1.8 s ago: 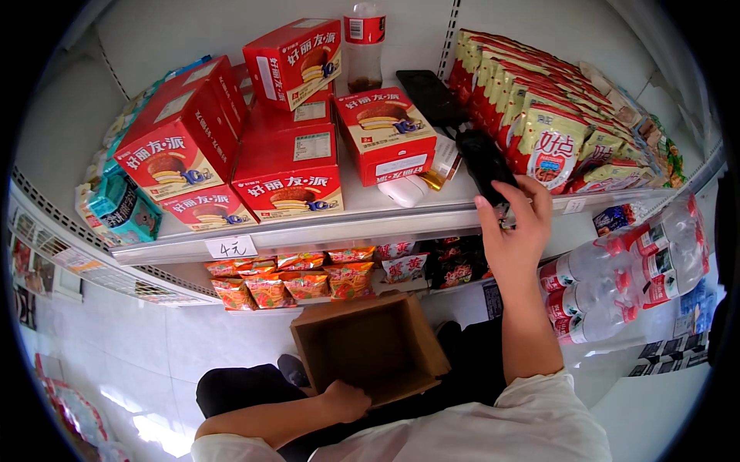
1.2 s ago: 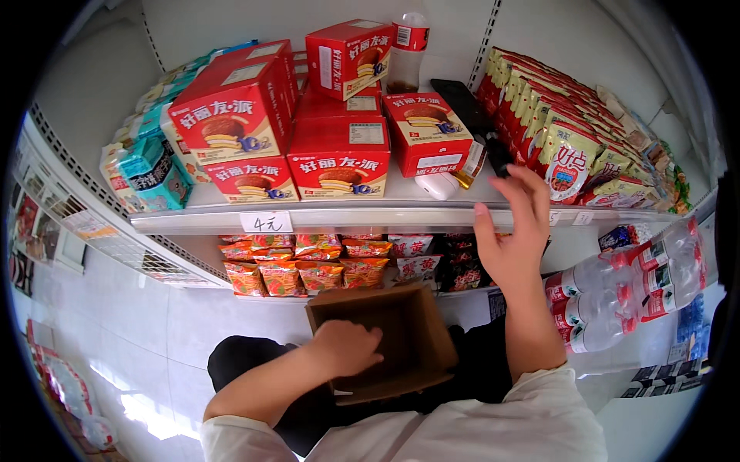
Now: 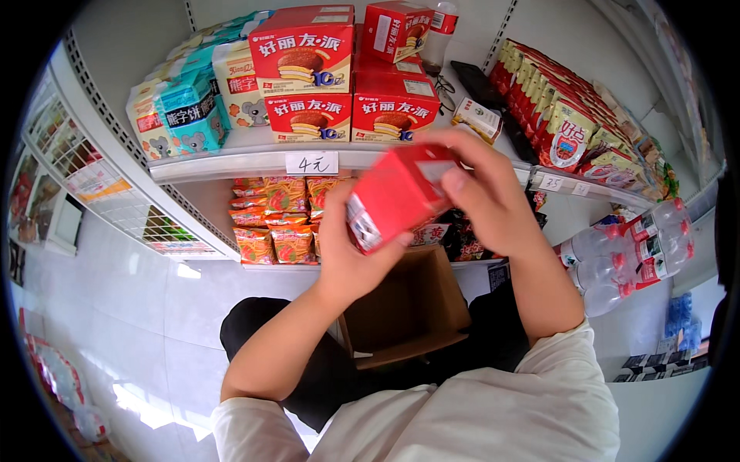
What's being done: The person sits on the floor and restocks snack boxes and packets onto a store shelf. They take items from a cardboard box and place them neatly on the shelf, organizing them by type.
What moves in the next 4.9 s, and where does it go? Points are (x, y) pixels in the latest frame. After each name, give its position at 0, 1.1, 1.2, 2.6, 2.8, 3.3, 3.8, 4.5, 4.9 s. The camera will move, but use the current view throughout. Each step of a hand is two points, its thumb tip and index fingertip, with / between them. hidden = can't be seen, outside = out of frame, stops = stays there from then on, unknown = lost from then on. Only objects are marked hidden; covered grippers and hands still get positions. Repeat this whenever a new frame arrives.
red choco pie box: (400, 194) (406, 60) (406, 60) (399, 63) (405, 61) (452, 260) (378, 321) (356, 334) (356, 334)
red choco pie box: (397, 31) (406, 14) (406, 14) (391, 21) (396, 20) (415, 211) (368, 300) (376, 334) (375, 330)
left hand: (402, 235)/(362, 175) (372, 223)/(372, 188) (371, 222)/(372, 188) (413, 259)/(425, 244) (415, 264)/(427, 249) (326, 258)/(323, 233) (345, 266)/(344, 242) (353, 278)/(355, 255) (377, 257)/(388, 237)
right hand: (437, 180)/(429, 140) outside outside (396, 54)/(369, 19) (407, 72)/(368, 20) (482, 274)/(441, 179) (362, 313)/(380, 288) (367, 336)/(361, 327) (394, 303)/(380, 283)

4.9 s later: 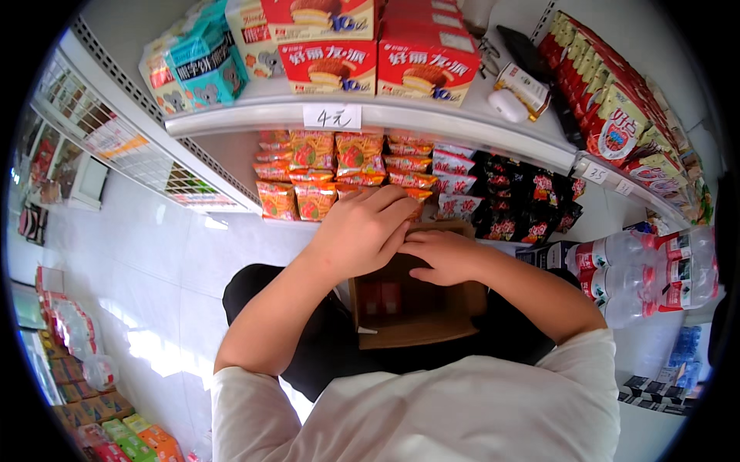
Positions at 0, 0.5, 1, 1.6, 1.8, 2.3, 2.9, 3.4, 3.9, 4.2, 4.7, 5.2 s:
pair of red choco pie boxes: (320, 17) (317, 2) (296, 2) (426, 292) (419, 286) (420, 296) stops
pair of red choco pie boxes: (425, 60) (425, 60) (425, 60) (425, 60) (425, 60) (425, 60) (425, 60) (425, 60) (434, 62) (434, 68) (451, 56) (427, 280)
left hand: (398, 224)/(413, 203) outside outside (422, 306)/(453, 261) (419, 302)/(439, 272) (414, 311)/(431, 292) (409, 298)/(418, 287) (390, 187)/(399, 171) (401, 204)/(412, 190) (401, 214)/(411, 197) (392, 208)/(402, 194) (374, 198)/(380, 183)
right hand: (413, 274)/(402, 250) (441, 263)/(432, 237) (452, 264)/(446, 242) (470, 242)/(470, 225) (469, 241)/(471, 228) (460, 249)/(461, 234) (460, 260)/(456, 240) (447, 229)/(437, 219) (408, 67)/outside (420, 83)/(400, 11) (474, 86)/outside (447, 274)/(415, 237)

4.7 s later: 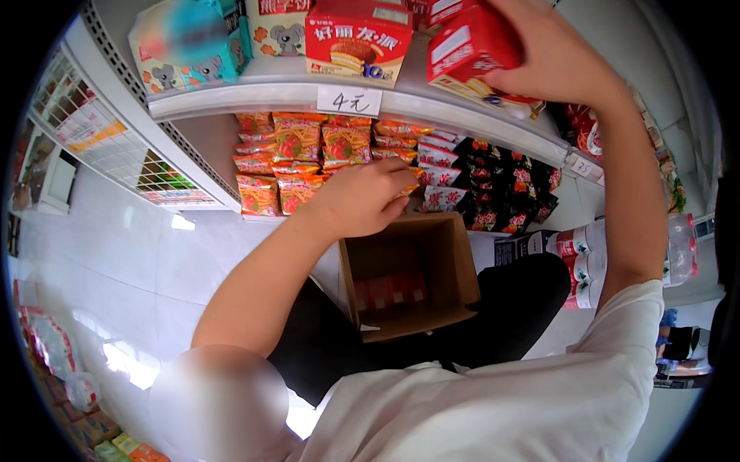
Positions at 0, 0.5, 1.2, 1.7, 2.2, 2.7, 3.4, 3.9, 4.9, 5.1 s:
pair of red choco pie boxes: (476, 55) (437, 272) (374, 256) (362, 258) stops
pair of red choco pie boxes: (358, 42) (358, 42) (358, 42) (358, 42) (358, 42) (347, 42) (359, 43) (379, 40) (401, 252) (402, 251)
left hand: (399, 200)/(408, 186) (376, 190)/(380, 175) (379, 192)/(381, 179) (380, 191)/(384, 174) (387, 157)/(394, 151) (394, 164)/(398, 160) (397, 162)/(401, 155) (398, 167)/(404, 159) (393, 181)/(392, 171) (394, 185)/(395, 176)
right hand: (498, 85)/outside (458, 264)/(416, 229) (359, 256)/(390, 238) (361, 259)/(373, 243) (386, 263)/(396, 254) (317, 31)/outside (328, 57)/outside (368, 43)/outside (394, 253)/(423, 232) (388, 254)/(417, 236)

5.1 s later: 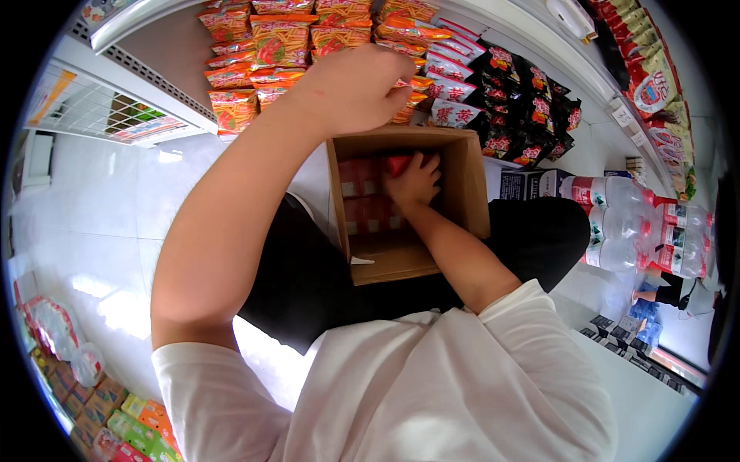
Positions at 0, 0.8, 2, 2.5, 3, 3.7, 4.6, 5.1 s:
pair of red choco pie boxes: hidden hidden outside outside (429, 187) (383, 196) (374, 198) (370, 198)
left hand: (399, 88)/(399, 78) (398, 88)/(397, 78) (400, 72)/(402, 68) (394, 71)/(396, 67) (368, 75)/(363, 70) (383, 95)/(378, 85) (383, 113)/(380, 104) (379, 113)/(377, 106)
right hand: (384, 172)/(418, 154) (371, 206)/(383, 185) unknown

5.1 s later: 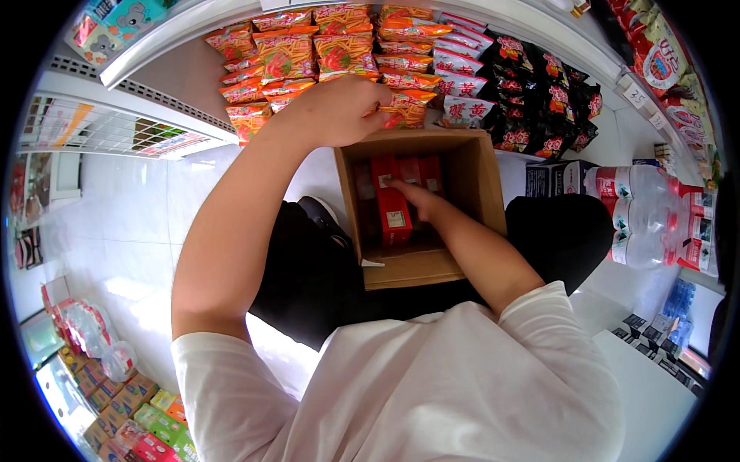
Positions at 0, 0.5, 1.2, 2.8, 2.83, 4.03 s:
pair of red choco pie boxes: (390, 200) (399, 204) (382, 188) (380, 175) stops
left hand: (379, 117)/(379, 110) (375, 116)/(376, 113) (382, 118)/(378, 113) (391, 63)/(406, 50) (392, 66)/(407, 53) (387, 81)/(394, 73)
right hand: (384, 179)/(381, 188) (385, 181)/(381, 195) (408, 160)/(405, 159) unknown

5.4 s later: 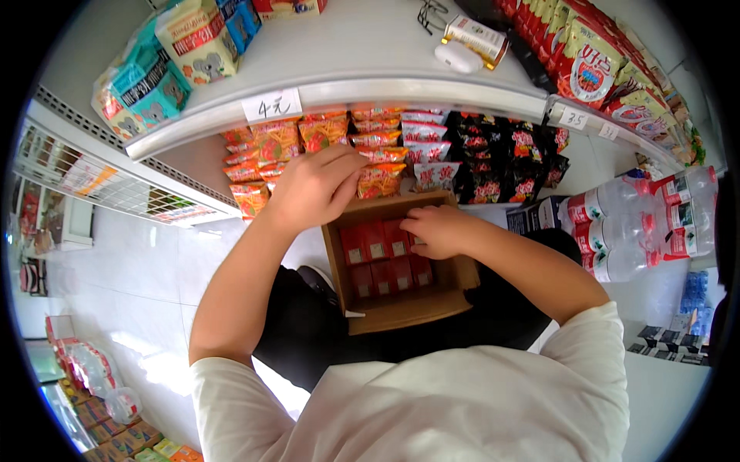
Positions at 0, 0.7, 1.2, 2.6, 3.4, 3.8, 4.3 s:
pair of red choco pie boxes: (289, 7) (290, 1) (295, 10) (381, 280) (369, 281) stops
left hand: (348, 171)/(358, 162) outside outside (386, 295)/(410, 253) (378, 301)/(384, 273) (374, 266)/(365, 261) (364, 272)/(363, 261)
right hand: (418, 250)/(407, 228) (431, 229)/(430, 212) (426, 231)/(423, 212) (432, 229)/(425, 212) stops

